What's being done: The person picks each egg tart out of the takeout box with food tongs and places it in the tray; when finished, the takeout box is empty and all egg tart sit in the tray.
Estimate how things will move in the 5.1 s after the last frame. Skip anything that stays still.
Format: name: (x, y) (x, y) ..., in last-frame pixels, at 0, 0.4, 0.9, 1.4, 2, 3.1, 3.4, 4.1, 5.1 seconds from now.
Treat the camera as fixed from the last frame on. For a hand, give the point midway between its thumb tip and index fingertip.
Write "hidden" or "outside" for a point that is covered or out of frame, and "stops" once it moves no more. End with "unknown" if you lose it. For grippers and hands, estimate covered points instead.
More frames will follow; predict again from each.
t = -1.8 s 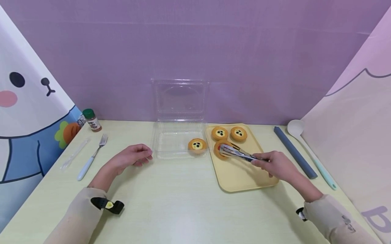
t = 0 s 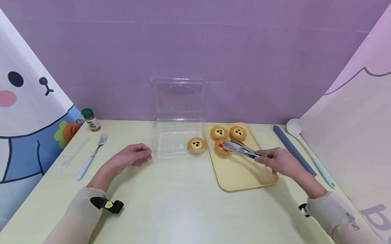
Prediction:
metal food tongs: (246, 150) (245, 150) (244, 151) (244, 151) (244, 151) (246, 141) (239, 138) (221, 137) (215, 138)
right hand: (255, 156) (254, 157) (254, 158) (254, 157) (254, 156) (254, 147) (247, 144) (228, 139) (219, 141)

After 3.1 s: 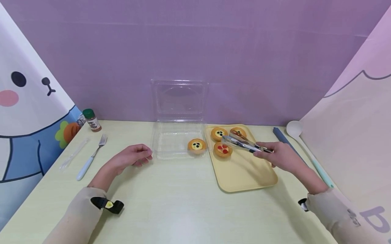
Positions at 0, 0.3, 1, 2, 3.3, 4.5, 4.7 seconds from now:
metal food tongs: (246, 142) (239, 139) (221, 138) (215, 139) (208, 138) stops
right hand: (254, 149) (247, 145) (228, 140) (219, 142) (212, 140) stops

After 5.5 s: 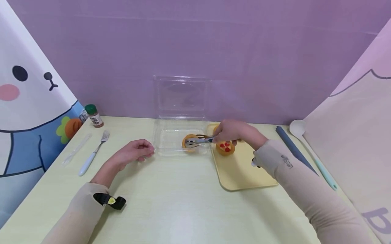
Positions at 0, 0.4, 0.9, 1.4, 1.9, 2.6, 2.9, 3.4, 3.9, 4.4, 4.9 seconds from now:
metal food tongs: (205, 140) (202, 140) (202, 141) (201, 140) (204, 135) (208, 132) (212, 130) (221, 129) (232, 128) (245, 131) (255, 137)
egg tart with blueberries: (191, 142) (188, 143) (187, 144) (185, 141) (188, 135) (191, 130) (194, 128) (202, 125) (213, 124) (227, 125) (237, 131)
right hand: (213, 143) (209, 142) (209, 145) (208, 142) (211, 139) (216, 136) (220, 135) (230, 135) (242, 135) (255, 137) (264, 144)

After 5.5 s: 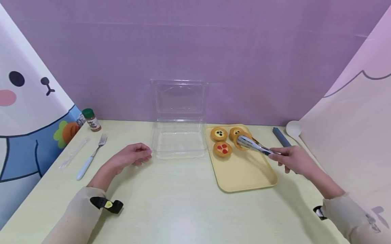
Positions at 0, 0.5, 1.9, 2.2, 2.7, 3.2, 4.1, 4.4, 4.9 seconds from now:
egg tart with blueberries: (243, 141) (242, 148) stops

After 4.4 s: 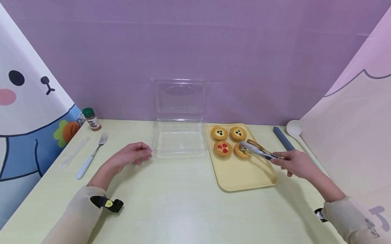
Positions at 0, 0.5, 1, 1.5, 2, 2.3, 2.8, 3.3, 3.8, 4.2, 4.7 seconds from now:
metal food tongs: (261, 151) (260, 151) (260, 151) (266, 147) (279, 143) (281, 146) (280, 149) (280, 150) (281, 155) stops
right hand: (271, 157) (270, 157) (270, 157) (275, 153) (285, 149) (287, 152) (286, 154) (286, 156) (285, 160) stops

